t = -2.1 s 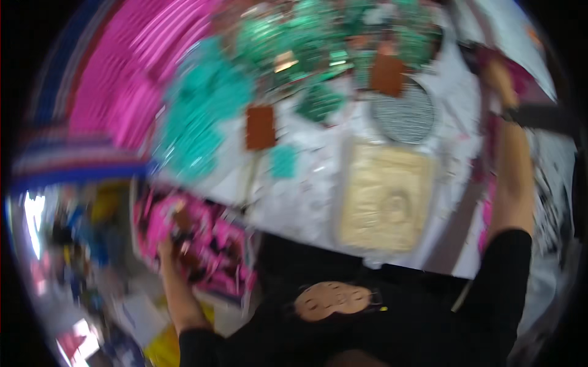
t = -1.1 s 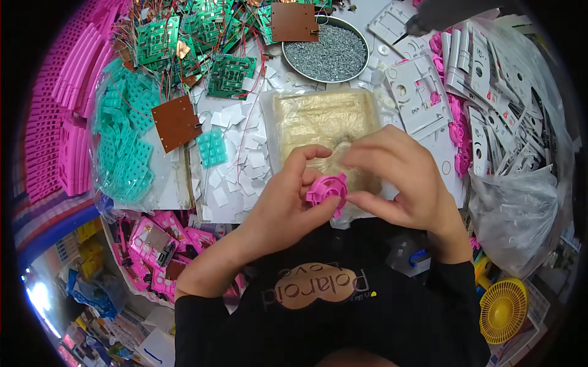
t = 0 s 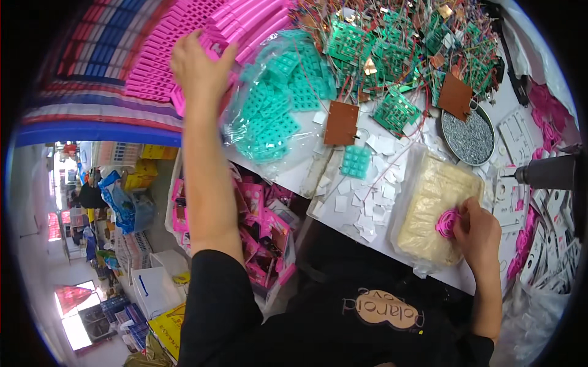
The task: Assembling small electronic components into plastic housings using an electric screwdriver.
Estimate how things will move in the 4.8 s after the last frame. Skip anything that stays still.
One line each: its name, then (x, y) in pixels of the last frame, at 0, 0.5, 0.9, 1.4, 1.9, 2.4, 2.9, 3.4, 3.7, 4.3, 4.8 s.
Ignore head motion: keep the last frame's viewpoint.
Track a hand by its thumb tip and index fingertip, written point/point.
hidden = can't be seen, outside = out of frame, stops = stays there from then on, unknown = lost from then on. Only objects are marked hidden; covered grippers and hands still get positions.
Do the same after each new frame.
pink plastic housing panel: (200, 69) (191, 90) (440, 198) (427, 183) (457, 186) (430, 184) (448, 203) (438, 211) (420, 210) (406, 185) (404, 177)
white printed faceplate: (510, 204) (510, 204) (510, 204) (505, 196) (471, 231) (423, 216) (405, 223) (404, 225) (414, 225) (401, 201) (402, 195)
left hand: (240, 55)/(213, 37) (175, 79)/(164, 76) (394, 242)/(433, 217) (412, 183)/(401, 121) (424, 237)/(434, 192) (391, 205)/(385, 159) (382, 219)/(358, 128) (376, 217)/(378, 148) (377, 218)/(376, 151) (368, 181)/(349, 135) (350, 167)/(342, 127)
right hand: (460, 222)/(465, 213) (456, 220)/(460, 203) (448, 252)/(436, 193) (516, 196)/(530, 183) (441, 277)/(476, 237) (458, 234)/(471, 177) (479, 203)/(454, 183) (464, 207)/(440, 184) (444, 222)/(436, 187) (425, 254)/(433, 197) (416, 262)/(429, 208)

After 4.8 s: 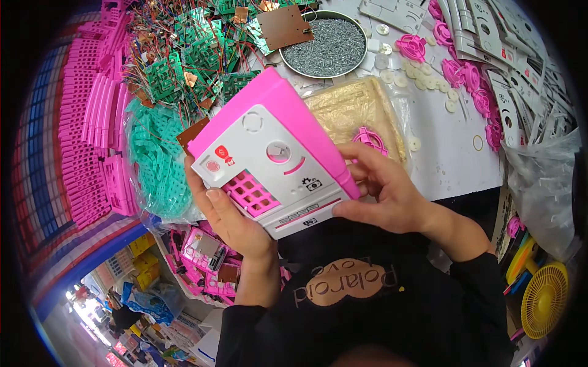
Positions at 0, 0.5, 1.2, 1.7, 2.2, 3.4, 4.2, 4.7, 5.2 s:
pink plastic housing panel: (276, 147) (263, 162) (288, 133) (292, 122) (351, 155) (346, 140) stops
white printed faceplate: (271, 172) (264, 195) (282, 159) (293, 156) (344, 127) (338, 114) stops
small white plastic gear: hidden hidden hidden hidden hidden hidden (361, 167) (369, 149) (368, 149)
left hand: (207, 187)/(190, 156) (190, 198)/(197, 162) (230, 177)/(252, 155) (231, 188)/(237, 146) (302, 182)/(315, 172) (358, 185)/(362, 152) (359, 165)/(351, 179) (351, 181)/(351, 164) (353, 182)/(354, 163)
right hand: (337, 221)/(319, 157) (335, 224)/(321, 175) (351, 207)/(345, 159) (355, 170)/(359, 140) (404, 155)/(385, 132) (394, 46)/(388, 35) (379, 173)/(372, 156) (381, 146)/(378, 137) (375, 146)/(374, 136)

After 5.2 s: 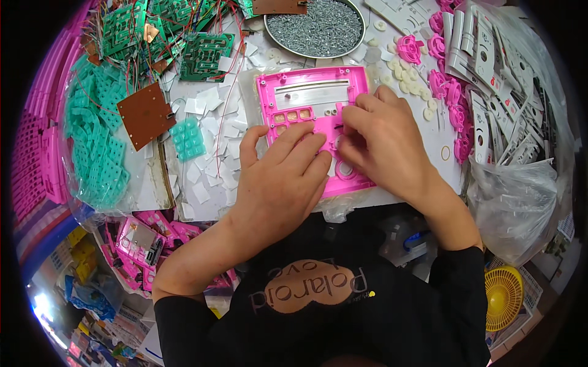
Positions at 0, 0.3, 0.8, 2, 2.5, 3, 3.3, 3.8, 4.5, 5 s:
grey electric screwdriver: (467, 31) (467, 31) (467, 31) (467, 31) (467, 31) (464, 35) (461, 37) (493, 201) (503, 184) (498, 171)
left hand: (318, 178)/(323, 156) (317, 177)/(323, 157) (318, 177)/(325, 159) (308, 27)/(300, 32) (305, 26)/(299, 31) (316, 27)/(305, 26) (329, 27)/(315, 29) (338, 190)/(346, 179) (335, 194)/(341, 158) (330, 185)/(341, 152)
right hand: (348, 141)/(349, 131) (347, 137)/(353, 130) (356, 143)/(357, 135) (352, 140)/(362, 136) (357, 130)/(369, 121) unknown

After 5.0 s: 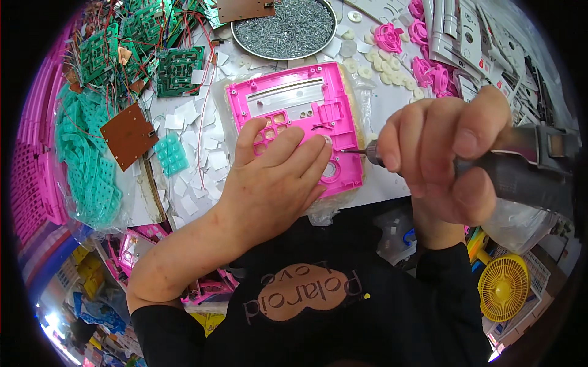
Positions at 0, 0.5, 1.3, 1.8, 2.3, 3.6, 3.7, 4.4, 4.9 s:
grey electric screwdriver: (487, 165) (458, 177) (499, 19) hidden hidden hidden hidden hidden hidden
teal rubber keypad: (171, 154) (171, 154) (171, 154) (171, 154) (175, 147) (200, 181) (226, 187) (271, 142) (267, 143)
small white paper scrap: hidden hidden hidden hidden hidden (198, 163) (223, 169) (269, 143) (269, 136)
left hand: (315, 187)/(322, 153) (312, 187)/(318, 158) (133, 169)/(128, 168) (141, 156)/(132, 151) (186, 163)/(162, 136) (192, 192)/(186, 174) (212, 196)/(212, 178) (182, 181)/(172, 161) (197, 178)/(190, 164)
right hand: (474, 194)/(466, 136) (327, 177)/(361, 150) (482, 18)/outside (362, 112)/(347, 69) (255, 158)/(228, 153) (215, 139)/(215, 126) (214, 156)/(199, 138) (275, 134)/(259, 115) (288, 136)/(272, 115)

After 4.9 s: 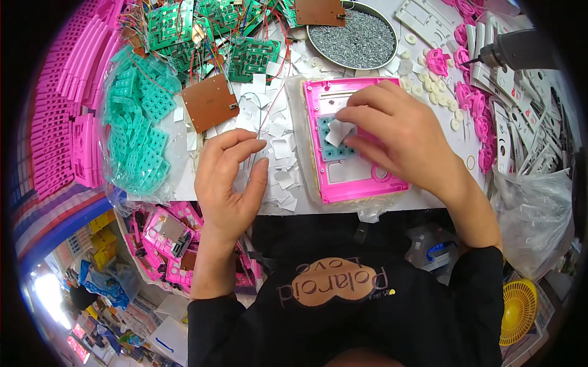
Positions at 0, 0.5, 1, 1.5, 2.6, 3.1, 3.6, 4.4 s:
brown circuit board with wires: (210, 103) (210, 103) (210, 103) (211, 102) (193, 158) (210, 179) (188, 159) (119, 193)
small white paper scrap: (338, 132) (333, 146) hidden hidden hidden hidden hidden hidden
left hand: (261, 160)/(260, 144) (259, 161)/(257, 149) (206, 143)/(204, 133) (192, 114)/(183, 117) (161, 184)/(193, 139) (193, 198)/(231, 147) (169, 173)/(186, 136) (113, 208)/(132, 153)
right hand: (353, 135)/(345, 114) (344, 162)/(342, 141) (339, 213)/(332, 135) (343, 220)/(328, 150) (267, 176)/(250, 143) (289, 150)/(283, 146) (316, 149)/(300, 90) (234, 182)/(234, 182)

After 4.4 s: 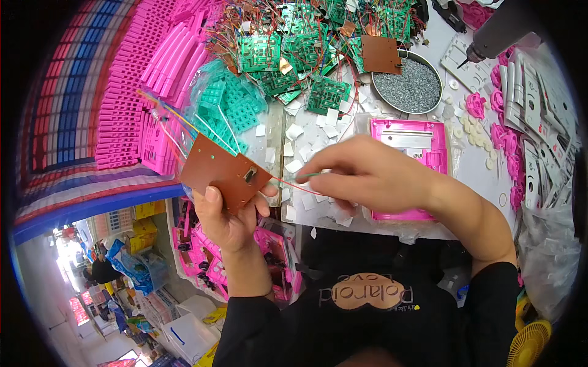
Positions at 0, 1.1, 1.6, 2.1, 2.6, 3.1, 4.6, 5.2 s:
brown circuit board with wires: (223, 174) (374, 238) (397, 230) (400, 165) (397, 167) (393, 167) (390, 168) (404, 166)
left hand: (206, 188)/(226, 151) (357, 245)/(379, 245) (381, 257)/(397, 232) (383, 241)/(388, 194) (380, 224)/(384, 179) (381, 229)/(386, 179) (412, 60)/(402, 58) (396, 185)/(391, 182)
right hand: (317, 186)/(312, 189) (417, 248)/(404, 243) (410, 230)/(415, 223) (399, 157)/(399, 147) (398, 157)/(396, 131) (405, 216)/(401, 172) (404, 220)/(398, 186) (464, 170)/(466, 119)

